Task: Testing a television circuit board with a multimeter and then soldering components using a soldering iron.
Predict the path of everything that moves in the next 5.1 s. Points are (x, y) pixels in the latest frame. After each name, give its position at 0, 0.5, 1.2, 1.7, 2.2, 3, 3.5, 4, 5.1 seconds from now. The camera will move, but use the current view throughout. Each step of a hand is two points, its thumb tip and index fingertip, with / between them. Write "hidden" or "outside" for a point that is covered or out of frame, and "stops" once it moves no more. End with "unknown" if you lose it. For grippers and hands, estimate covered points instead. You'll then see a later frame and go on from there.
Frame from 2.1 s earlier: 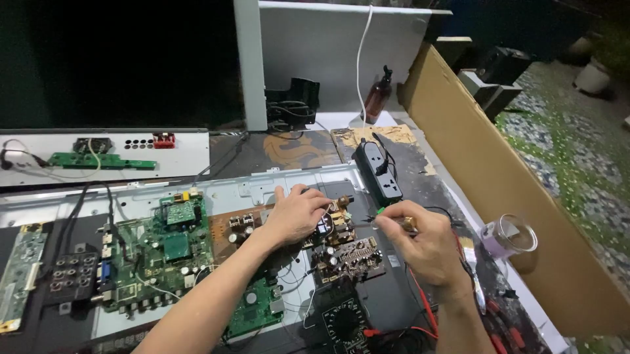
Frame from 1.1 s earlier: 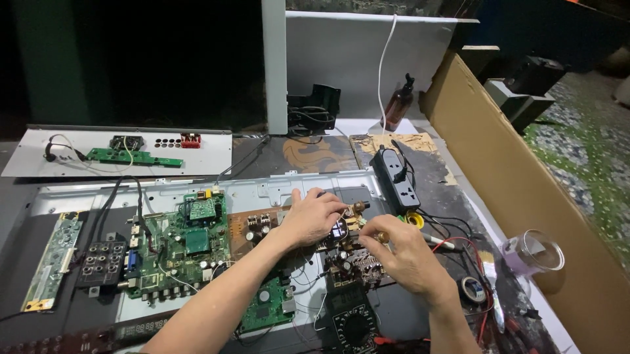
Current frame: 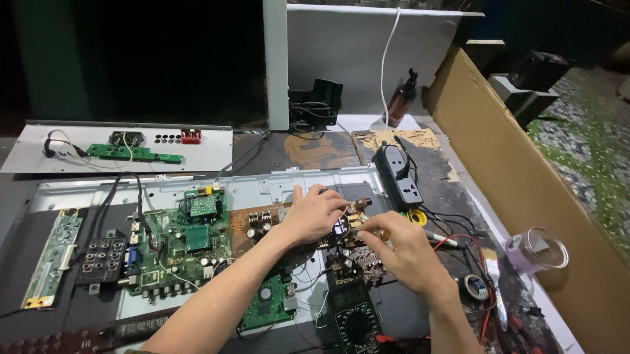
amber-handled screwdriver: (372, 231) (374, 232) (377, 233) (381, 229) (382, 230) (379, 234) (395, 230) (393, 231) (392, 224)
right hand: (361, 235)/(362, 235) (361, 234)/(362, 234) (364, 237)/(367, 238) (369, 232)/(371, 235) (371, 233)/(371, 234) (370, 236)/(370, 240) (386, 230)/(386, 233) (382, 232)/(383, 235) (381, 225)/(380, 225)

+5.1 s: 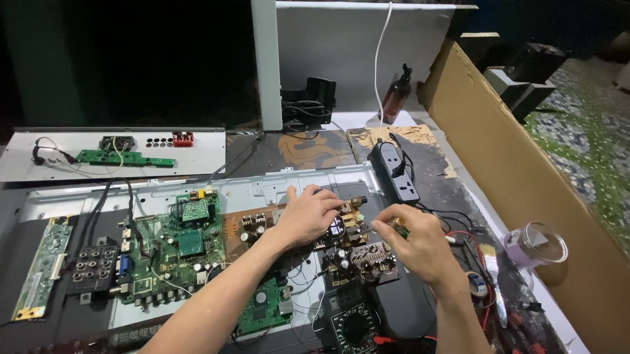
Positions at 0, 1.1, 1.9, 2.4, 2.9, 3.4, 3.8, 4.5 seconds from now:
amber-handled screwdriver: (387, 223) (382, 226) (397, 241) (373, 263) (361, 267) stops
left hand: (336, 212)/(341, 208) (335, 211)/(341, 208) (335, 203)/(344, 191) (315, 252)/(318, 238) (318, 258)/(316, 238) (316, 260)/(316, 241) (316, 259)/(315, 242) (317, 260)/(312, 248)
right hand: (376, 225)/(375, 225) (372, 229)/(368, 226) (382, 241)/(380, 239) (366, 267)/(362, 256) (358, 271)/(354, 262) (351, 276)/(347, 260) stops

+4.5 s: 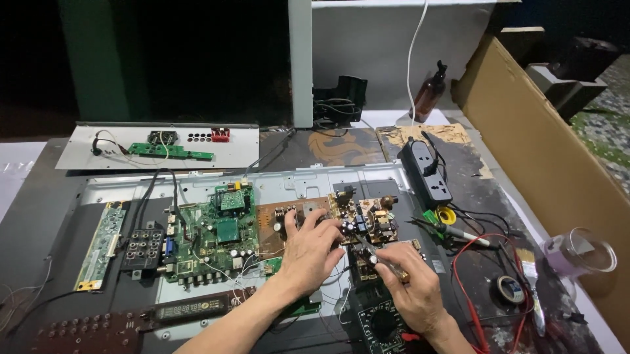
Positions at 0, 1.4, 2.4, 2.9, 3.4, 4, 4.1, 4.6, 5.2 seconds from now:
amber-handled screwdriver: (383, 261) (386, 261) (383, 260) (376, 264) (390, 259) (390, 260) (390, 259) (387, 261) (375, 272)
right hand: (380, 267)/(377, 255) (382, 268)/(378, 258) (379, 267)/(374, 255) (372, 273)/(367, 257) (385, 268)/(381, 253) (387, 266)/(382, 252) (387, 265)/(383, 253) (384, 267)/(379, 255) (366, 280)/(362, 263)

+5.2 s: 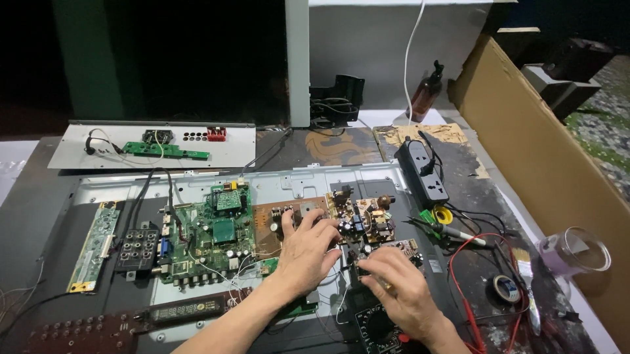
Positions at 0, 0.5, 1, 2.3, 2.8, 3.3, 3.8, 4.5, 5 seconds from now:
amber-handled screwdriver: (372, 271) (381, 263) (379, 266) (382, 266) (373, 265) (374, 265) (374, 263) (388, 262) (394, 264)
right hand: (364, 279)/(359, 263) (376, 270)/(373, 256) (375, 272)/(371, 256) (379, 274)/(375, 259) (369, 273)/(363, 256) (369, 273)/(363, 256) (369, 273)/(365, 255) (385, 267)/(382, 254) (390, 266)/(386, 257)

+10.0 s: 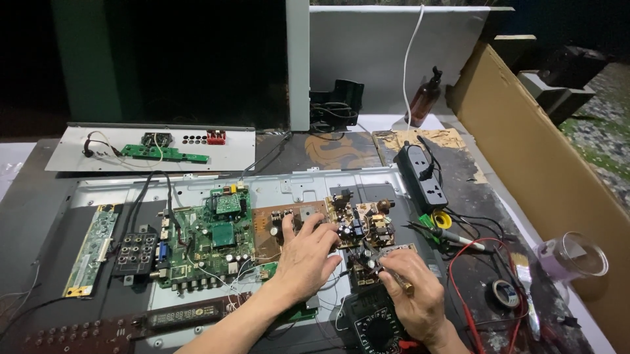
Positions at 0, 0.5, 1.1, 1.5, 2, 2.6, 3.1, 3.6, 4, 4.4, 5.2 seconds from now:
amber-handled screwdriver: (389, 271) (386, 274) (396, 265) (397, 266) (397, 265) (400, 265) (394, 265) (401, 265) (394, 265) (394, 266) (390, 271)
right hand: (384, 276)/(382, 262) (380, 278)/(378, 264) (395, 268)/(390, 258) (394, 267)/(390, 259) (394, 268)/(390, 257) (397, 267)/(394, 257) (388, 266)/(382, 258) (397, 264)/(390, 260) (390, 265)/(384, 257) (391, 267)/(383, 258) (385, 272)/(378, 264)

